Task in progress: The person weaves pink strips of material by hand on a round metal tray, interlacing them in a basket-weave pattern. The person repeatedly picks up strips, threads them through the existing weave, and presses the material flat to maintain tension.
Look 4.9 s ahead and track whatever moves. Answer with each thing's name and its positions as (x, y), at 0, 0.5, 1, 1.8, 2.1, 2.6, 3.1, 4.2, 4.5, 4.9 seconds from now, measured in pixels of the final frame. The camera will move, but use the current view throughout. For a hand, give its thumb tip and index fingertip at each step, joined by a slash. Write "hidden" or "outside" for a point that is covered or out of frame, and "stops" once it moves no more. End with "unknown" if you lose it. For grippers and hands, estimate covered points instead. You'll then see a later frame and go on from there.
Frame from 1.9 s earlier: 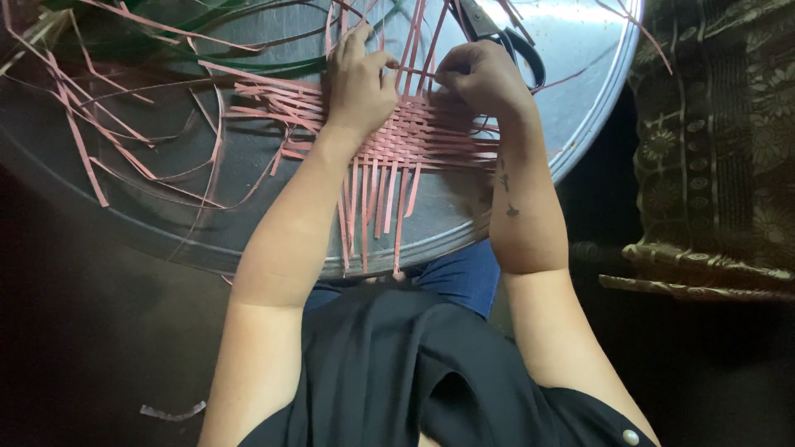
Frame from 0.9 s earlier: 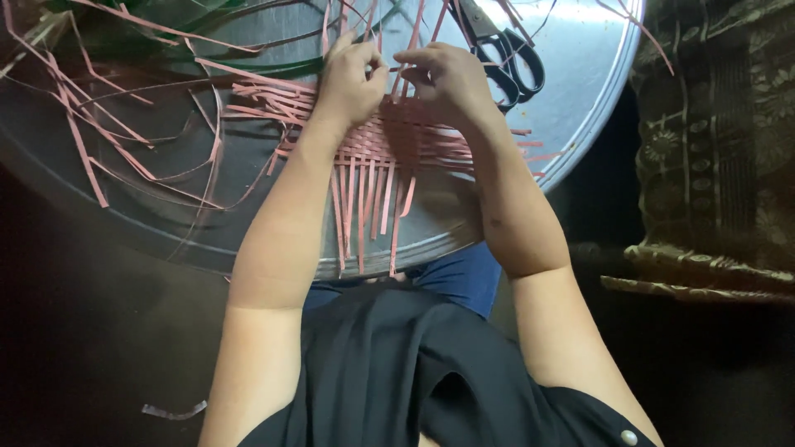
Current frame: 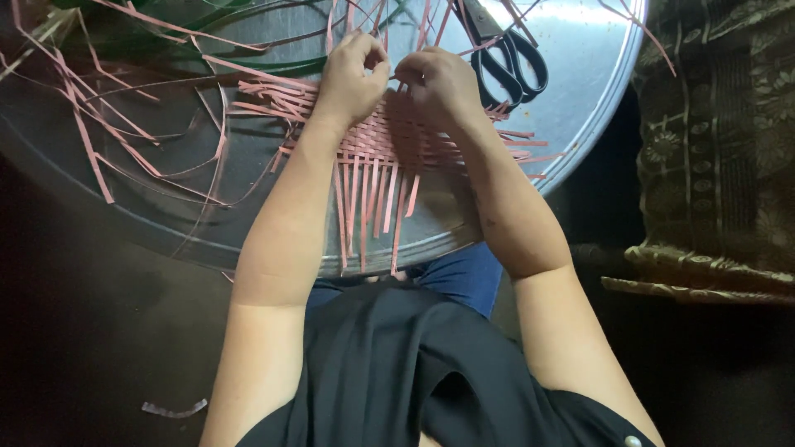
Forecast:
pink woven mat: (383, 132) (381, 132) (381, 135) (380, 137) (382, 137) (380, 137) (379, 138) (368, 139) stops
left hand: (380, 61)/(383, 65) (371, 57)/(374, 40) (374, 59)/(370, 73) (382, 71)/(376, 77) (380, 72)/(377, 78) (373, 76)/(373, 78) (381, 77)/(377, 76) (351, 60)/(353, 86) (349, 57)/(350, 81) (344, 52)/(350, 53)
right hand: (406, 73)/(397, 75) (398, 71)/(400, 78) (397, 75)/(398, 80) (397, 80)/(396, 84) (402, 81)/(396, 84) (391, 76)/(393, 81) (389, 75)/(392, 78) (433, 82)/(437, 80) (422, 87)/(434, 81) (422, 84)/(430, 79)

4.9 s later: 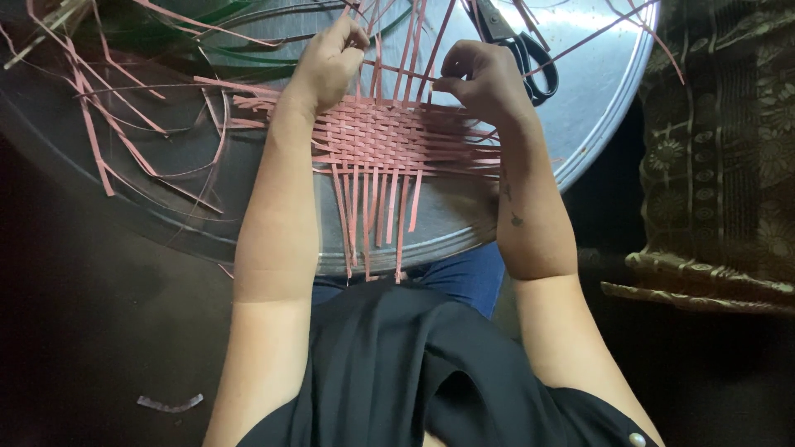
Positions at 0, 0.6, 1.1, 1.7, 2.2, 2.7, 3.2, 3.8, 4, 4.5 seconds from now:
long pink weaving strip: (414, 75) (413, 76) (395, 76) (398, 85) (381, 85) (379, 85) (380, 86) (381, 85) stops
left hand: (360, 48)/(366, 50) (363, 52)/(364, 31) (364, 60)/(362, 33) (352, 63)/(364, 32) (336, 45)/(329, 64) (345, 60)/(346, 75) (335, 73)/(341, 78) (344, 70)/(361, 73) (345, 66)/(339, 65) (335, 68)/(351, 76)
right hand: (436, 83)/(444, 79) (436, 89)/(441, 82) (393, 93)/(385, 84) (366, 72)/(361, 60) (362, 81)/(356, 74) (362, 82)/(359, 77) (361, 81)/(361, 76) (363, 80)/(363, 77) (363, 78)/(362, 76) (366, 75)/(368, 74)

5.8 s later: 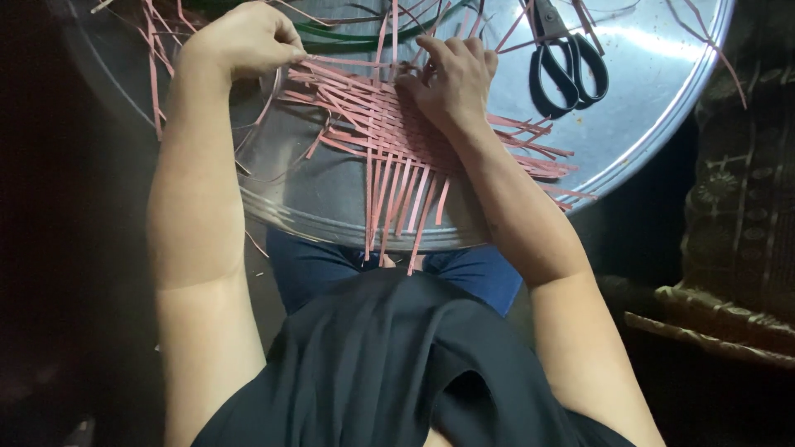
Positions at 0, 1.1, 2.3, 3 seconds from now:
long pink weaving strip: (388, 66) (427, 71) (439, 83) (445, 84)
pink woven mat: (407, 123) (420, 129) stops
left hand: (303, 54)/(303, 65) (415, 103)/(409, 59) (414, 104)/(404, 68) (416, 108)/(422, 68)
right hand: (400, 73)/(419, 38) (490, 34)/(495, 15) (477, 90)/(470, 96) (481, 85)/(479, 88)

